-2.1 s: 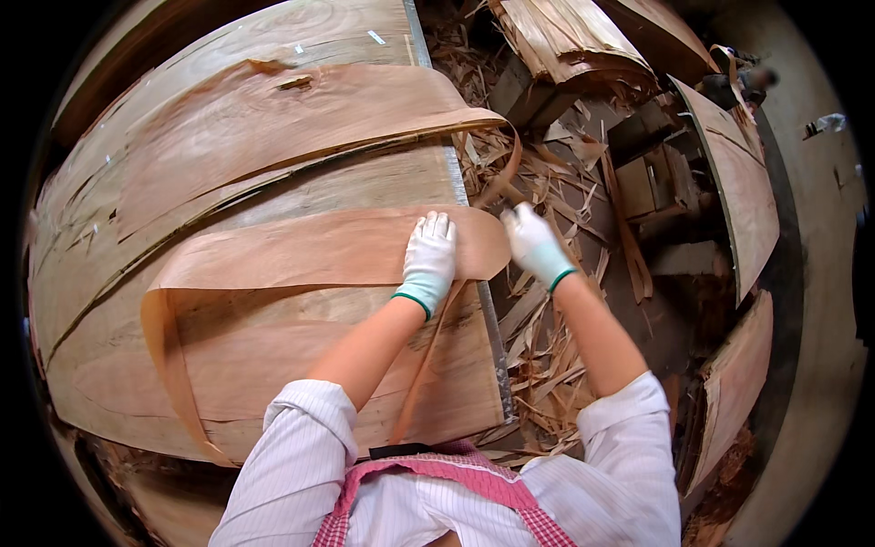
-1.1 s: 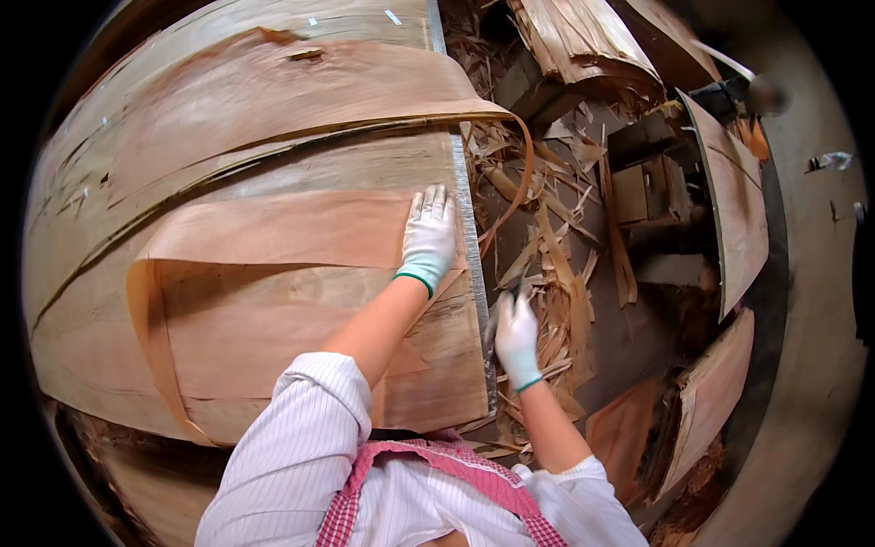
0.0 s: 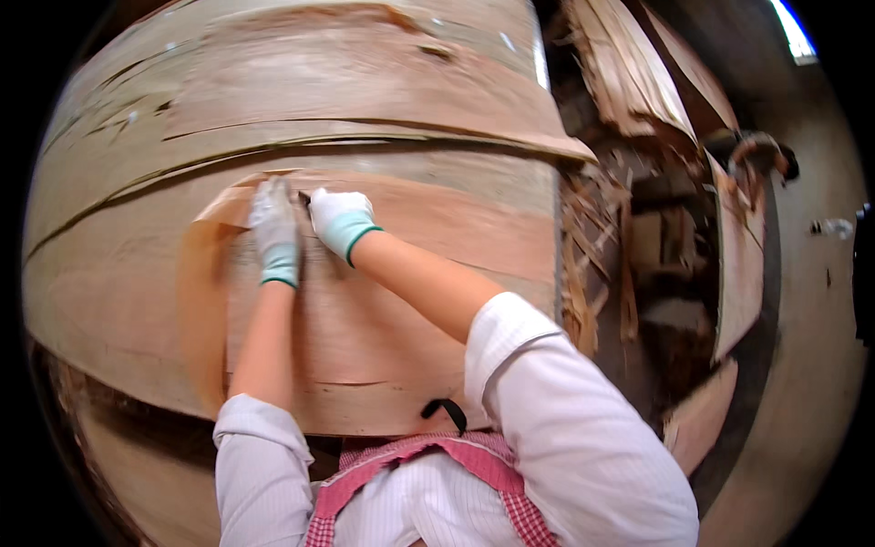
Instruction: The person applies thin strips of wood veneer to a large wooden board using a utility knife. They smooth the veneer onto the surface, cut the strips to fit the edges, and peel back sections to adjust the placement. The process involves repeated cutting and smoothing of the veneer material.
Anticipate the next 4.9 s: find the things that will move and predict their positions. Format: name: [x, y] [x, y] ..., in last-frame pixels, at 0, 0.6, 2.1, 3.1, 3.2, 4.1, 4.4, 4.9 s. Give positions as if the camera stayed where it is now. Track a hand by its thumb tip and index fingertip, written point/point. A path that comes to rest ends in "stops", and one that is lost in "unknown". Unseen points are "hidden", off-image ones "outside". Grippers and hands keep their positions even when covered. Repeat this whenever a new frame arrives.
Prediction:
dark utility knife: [306, 200] [530, 232] [484, 234] [202, 411] [173, 466] [235, 206] [262, 187] [149, 247]
long reddish veneer strip: [308, 194] [289, 204] [255, 211] hidden hidden [110, 260] [116, 236] [108, 255]
left hand: [296, 197]/[285, 177] [312, 205]/[285, 183] [205, 240]/[193, 222] unknown
right hand: [324, 205]/[332, 206] [534, 239]/[535, 233] [488, 243]/[491, 235] [207, 440]/[179, 393] [192, 504]/[150, 446] [232, 224]/[239, 215] [264, 207]/[272, 194] [144, 252]/[152, 250]

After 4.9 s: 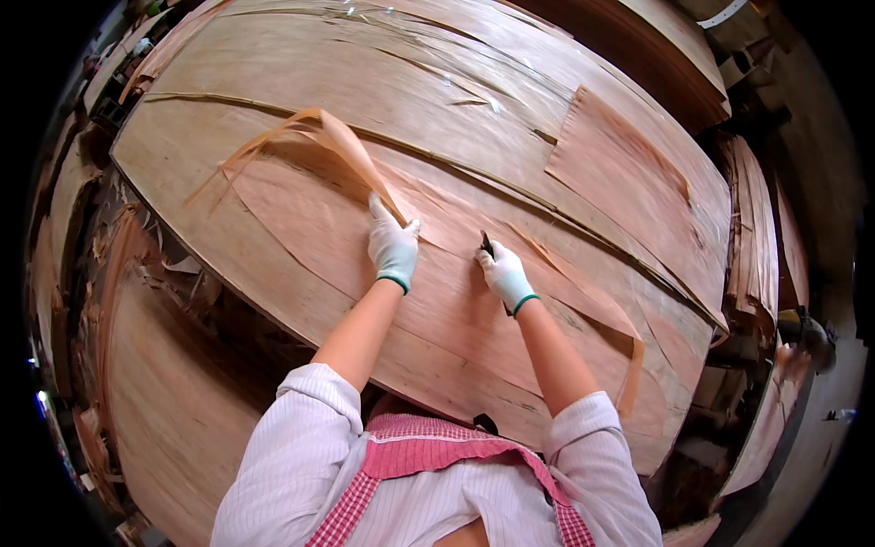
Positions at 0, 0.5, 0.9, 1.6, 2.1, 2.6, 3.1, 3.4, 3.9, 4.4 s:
dark utility knife: [488, 248] [450, 228] [473, 254] [511, 273] [531, 234] [519, 240] [513, 272] [707, 412] hidden hidden
long reddish veneer strip: [417, 212] [392, 197] [398, 198] [398, 200] [408, 199] [393, 210] [374, 179] [532, 207] [635, 528] [570, 506]
left hand: [409, 220]/[382, 196] [394, 205]/[395, 186] [410, 213]/[401, 190] [414, 217]/[399, 189] [409, 216]/[410, 214] [418, 229]/[419, 219] [392, 189]/[391, 182] [520, 201]/[574, 152] outside [460, 386]/[470, 378]
right hand: [483, 249]/[485, 250] [452, 235]/[464, 237] [487, 265]/[492, 262] [511, 276]/[520, 272] [529, 246]/[536, 238] [524, 258]/[537, 248] [524, 288]/[546, 277] [676, 408]/[712, 372] outside [600, 515]/[611, 510]

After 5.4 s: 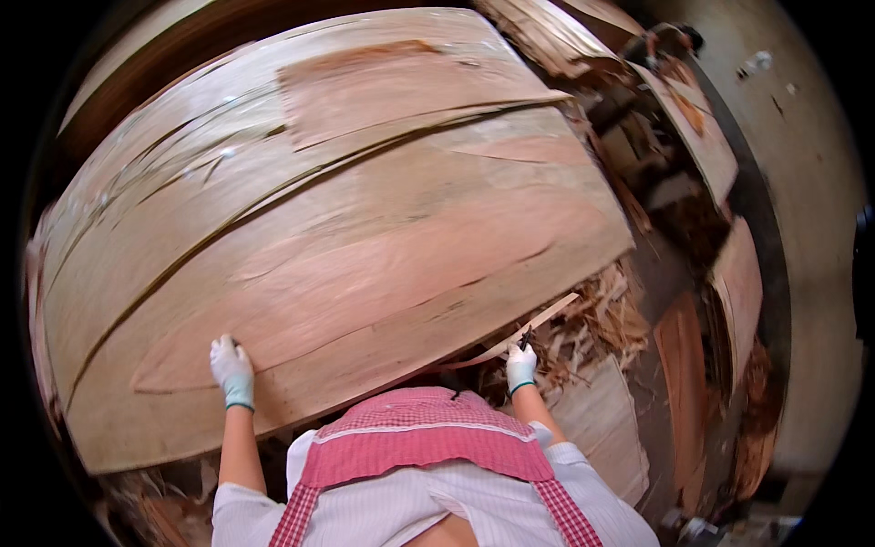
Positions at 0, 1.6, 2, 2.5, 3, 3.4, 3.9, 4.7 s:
dark utility knife: [525, 341] [315, 124] [421, 367] [446, 402] [481, 447] [296, 449] [196, 427] [228, 411]
white tape strip: hidden outside [329, 149] [389, 264] [478, 453] [270, 450] [163, 409] [210, 405]
left hand: [238, 347]/[235, 344] [267, 34]/[260, 21] outside outside [487, 454]/[495, 432] [248, 439]/[253, 427] [135, 388]/[133, 388] [190, 352]/[172, 328]
right hand: [512, 344]/[514, 344] [296, 99]/[297, 105] [425, 347]/[423, 350] [485, 432]/[486, 424] [462, 447]/[454, 444] [281, 447]/[283, 441] [190, 430]/[197, 433] [224, 413]/[229, 415]

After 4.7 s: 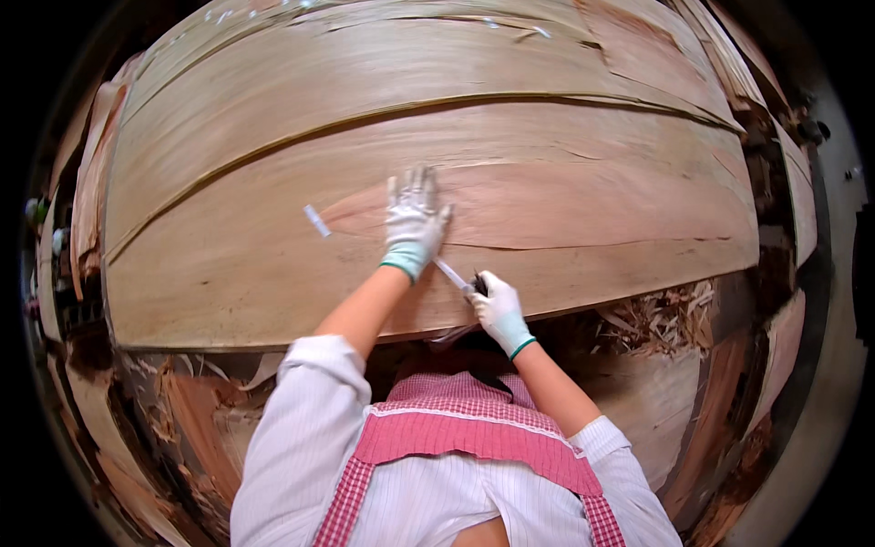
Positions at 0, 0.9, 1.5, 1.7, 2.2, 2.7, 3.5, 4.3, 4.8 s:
dark utility knife: [480, 286] [641, 285] [590, 226] [626, 191] [641, 169] [635, 179] [641, 175] [679, 231] [681, 283]
white tape strip: [451, 275] [621, 262] [571, 199] [617, 260] [629, 209] [626, 201] [637, 210] [657, 262] [667, 284]
left hand: [444, 203]/[427, 167] [609, 244]/[610, 241] [554, 158]/[546, 135] [555, 166]/[545, 134] [600, 152]/[599, 136] [611, 148]/[617, 133] [626, 166]/[631, 152] [648, 188]/[653, 177] [667, 248]/[673, 243]
right hand: [474, 287]/[476, 291] [631, 283]/[632, 282] [579, 220]/[579, 226] [613, 190]/[614, 195] [633, 168]/[633, 173] [623, 173]/[623, 179] [631, 167]/[631, 175] [670, 223]/[670, 231] [681, 270]/[675, 276]

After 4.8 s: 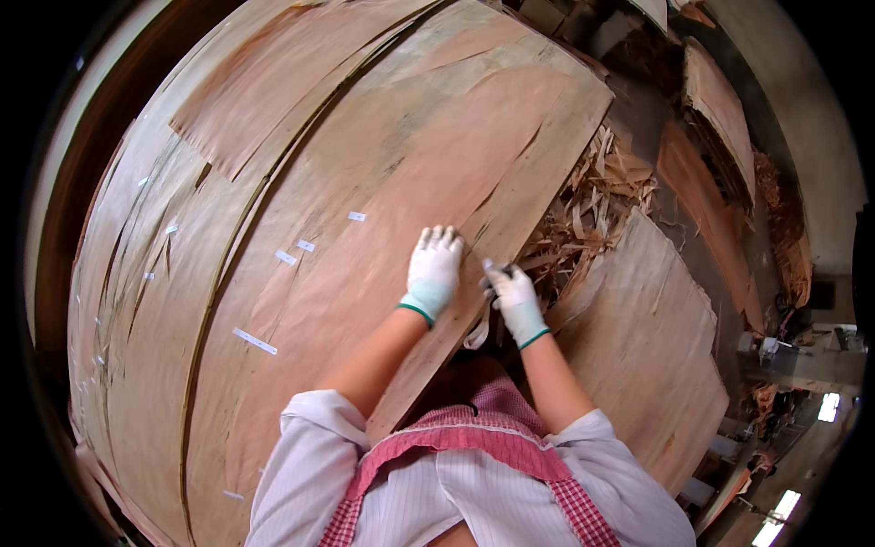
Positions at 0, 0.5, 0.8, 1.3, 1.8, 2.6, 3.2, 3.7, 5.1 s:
dark utility knife: [505, 273] [638, 213] [679, 184] [720, 155] [726, 114] [647, 101] [599, 117] [604, 92] [494, 40]
white tape strip: [485, 294] [597, 240] [625, 207] [658, 190] [690, 125] [637, 100] [582, 101] [595, 94] [486, 46]
left hand: [453, 258]/[459, 239] [577, 267]/[571, 242] [590, 232]/[588, 230] [540, 258]/[531, 260] [639, 196]/[641, 179] [634, 126]/[619, 112] [567, 79]/[564, 75] [566, 92]/[556, 72] [409, 82]/[390, 69]
right hand: [491, 263]/[492, 270] [633, 203]/[622, 206] [677, 173]/[668, 172] [735, 135]/[730, 132] [743, 97]/[738, 93] [641, 98]/[640, 100] [595, 116]/[595, 122] [604, 95]/[605, 96] [487, 44]/[491, 48]

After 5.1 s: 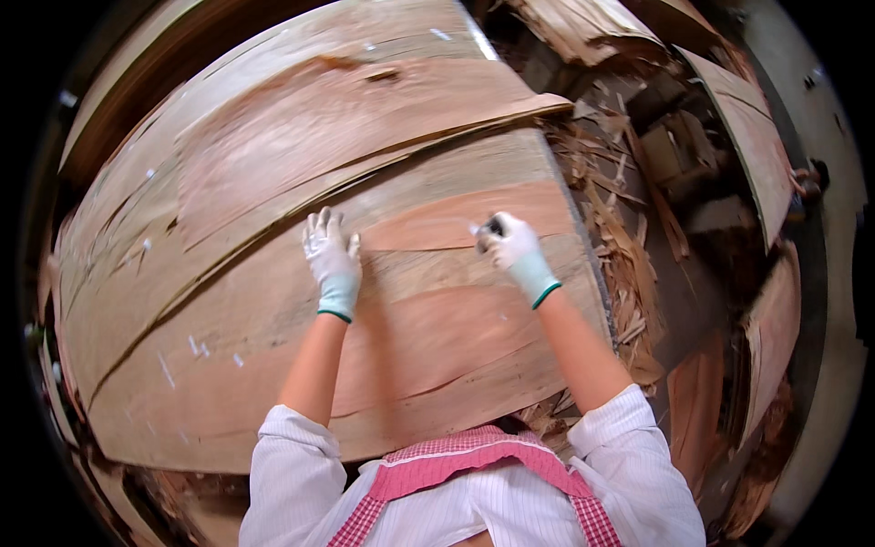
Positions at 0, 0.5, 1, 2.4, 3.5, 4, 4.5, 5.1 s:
dark utility knife: [494, 227] [552, 231] [562, 258] [581, 234] [568, 298] [597, 247] [469, 199] [498, 234]
white tape strip: [476, 232] [528, 210] [533, 225] [570, 230] [542, 240] [573, 239] [465, 209] [491, 248]
left hand: [362, 237]/[348, 213] [499, 183]/[518, 160] [512, 193]/[516, 182] [522, 196]/[536, 186] [527, 193]/[528, 179] [527, 230]/[524, 203] [459, 218]/[459, 196] [474, 262]/[486, 238]
right hand: [477, 232]/[484, 237] [535, 224]/[532, 231] [545, 254]/[542, 259] [581, 194]/[578, 197] [556, 278]/[553, 284] [579, 250]/[586, 251] [470, 209]/[481, 207] [494, 243]/[507, 246]

